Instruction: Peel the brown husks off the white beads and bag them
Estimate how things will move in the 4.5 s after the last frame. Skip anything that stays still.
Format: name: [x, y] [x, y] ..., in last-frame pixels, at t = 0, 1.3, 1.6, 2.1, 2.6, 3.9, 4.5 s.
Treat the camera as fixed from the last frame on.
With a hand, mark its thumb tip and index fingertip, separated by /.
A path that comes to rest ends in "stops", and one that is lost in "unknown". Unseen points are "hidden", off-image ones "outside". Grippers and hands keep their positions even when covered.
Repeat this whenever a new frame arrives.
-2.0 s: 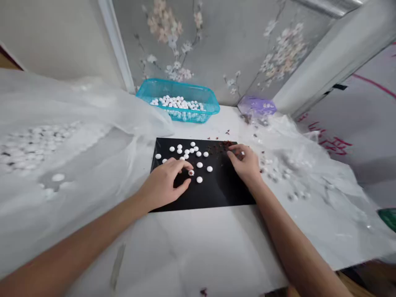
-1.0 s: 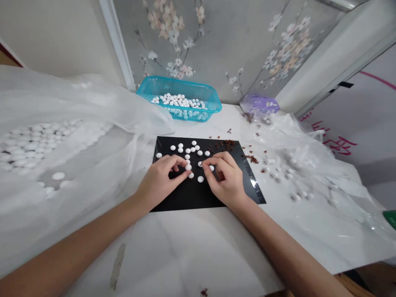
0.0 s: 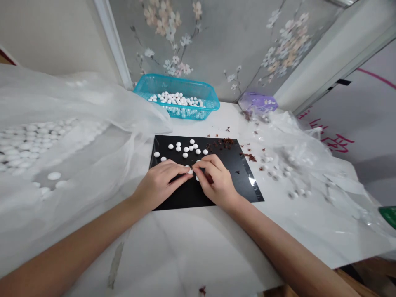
left hand: [189, 176]/[191, 174] [190, 175]/[188, 174] [190, 175]/[188, 175] [190, 174]/[187, 172] [190, 175]/[189, 174] [187, 169]/[185, 168] [182, 164]/[180, 164]
right hand: [198, 170]/[195, 169] [197, 174]/[191, 171] [198, 174]/[190, 171] [195, 172]/[194, 166] [195, 173]/[193, 173] [198, 169]/[198, 163] [244, 154]/[241, 151]

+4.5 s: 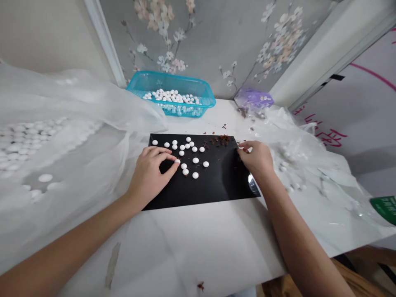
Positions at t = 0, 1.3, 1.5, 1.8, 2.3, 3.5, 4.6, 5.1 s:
white bead: [178, 162] [185, 170] [186, 172] [189, 170] [185, 170] [189, 173] stops
left hand: [178, 163]/[177, 163] [186, 173]/[187, 172] [184, 173]/[186, 171] [188, 176]/[187, 169] [183, 170]/[187, 167] [191, 176]/[190, 173] [189, 173]/[187, 172] [188, 175]/[186, 174]
right hand: [240, 151]/[237, 148] [197, 164]/[197, 166] [197, 165]/[198, 165] [199, 162]/[200, 163] [202, 162]/[201, 162] [198, 170]/[194, 172] [191, 177]/[187, 170] [190, 178]/[185, 173]

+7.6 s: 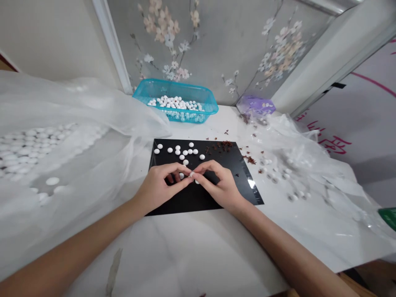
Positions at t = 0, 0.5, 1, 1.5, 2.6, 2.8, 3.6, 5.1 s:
left hand: [192, 179]/[191, 178] [191, 181]/[188, 179] [192, 177]/[190, 176] [193, 178]/[191, 176] [192, 179]/[190, 178] [192, 179]/[189, 178] [190, 172]/[188, 171] [186, 165]/[186, 165]
right hand: [195, 175]/[196, 174] [230, 149]/[229, 151] [205, 167]/[202, 168] [200, 172]/[196, 173] [194, 178]/[194, 174] [194, 179]/[194, 175] [198, 175]/[197, 165] [216, 151]/[216, 150]

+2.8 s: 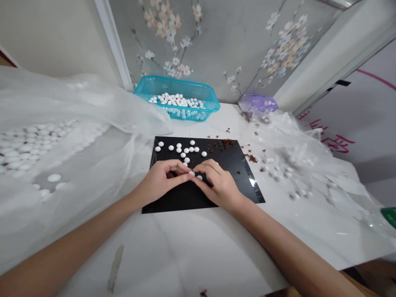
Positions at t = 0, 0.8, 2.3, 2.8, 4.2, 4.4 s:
left hand: [193, 177]/[190, 176] [191, 170]/[189, 169] [187, 163]/[187, 163] [193, 173]/[191, 167] [192, 174]/[191, 173] [192, 175]/[191, 173]
right hand: [195, 177]/[195, 173] [199, 172]/[198, 162] [218, 149]/[218, 148] [213, 159]/[209, 161] [195, 175]/[195, 170] [195, 176]/[194, 171]

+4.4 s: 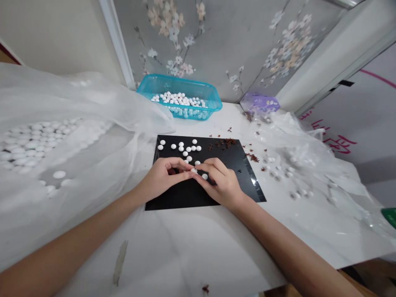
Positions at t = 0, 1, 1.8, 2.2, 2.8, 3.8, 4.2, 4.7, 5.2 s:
white bead: [194, 171] [198, 163] stops
white bead: hidden [188, 164] [189, 160] [189, 163] [191, 165] [193, 168] stops
left hand: [194, 173]/[193, 172] [190, 165]/[186, 164] [190, 162]/[189, 159] [190, 163]/[190, 162] [192, 167]/[191, 164] [195, 172]/[190, 166] [197, 175]/[192, 173] [197, 174]/[192, 173] [195, 172]/[192, 171]
right hand: [198, 174]/[196, 169] [203, 163]/[202, 153] [194, 179]/[186, 169] [209, 164]/[202, 160] [223, 149]/[221, 150] [208, 166]/[208, 163] [205, 169]/[206, 173] [204, 170]/[206, 175] [197, 175]/[202, 170]

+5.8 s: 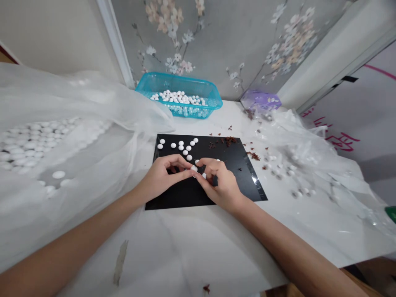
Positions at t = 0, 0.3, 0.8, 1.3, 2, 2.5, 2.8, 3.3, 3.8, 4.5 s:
white bead: [194, 168] [193, 168] [193, 169] [199, 167] [203, 168] [203, 168] [203, 168] [203, 168] [203, 168] hidden
white bead: hidden hidden hidden hidden hidden [182, 151] [182, 153] [181, 156] [192, 166] [195, 171]
left hand: [195, 171]/[191, 170] [195, 171]/[191, 170] [194, 171]/[191, 173] [190, 161]/[189, 161] [187, 162]/[189, 155] [185, 163]/[187, 157] [184, 161]/[185, 156] [184, 159]/[180, 161] [195, 170]/[193, 161] [197, 175]/[194, 172]
right hand: [198, 174]/[204, 175] [199, 175]/[206, 178] [198, 175]/[206, 183] [201, 171]/[203, 170] [230, 148]/[225, 147] [227, 149]/[225, 145] [228, 150]/[226, 149] [217, 156]/[216, 154] [206, 166]/[203, 165] [203, 169]/[201, 169]

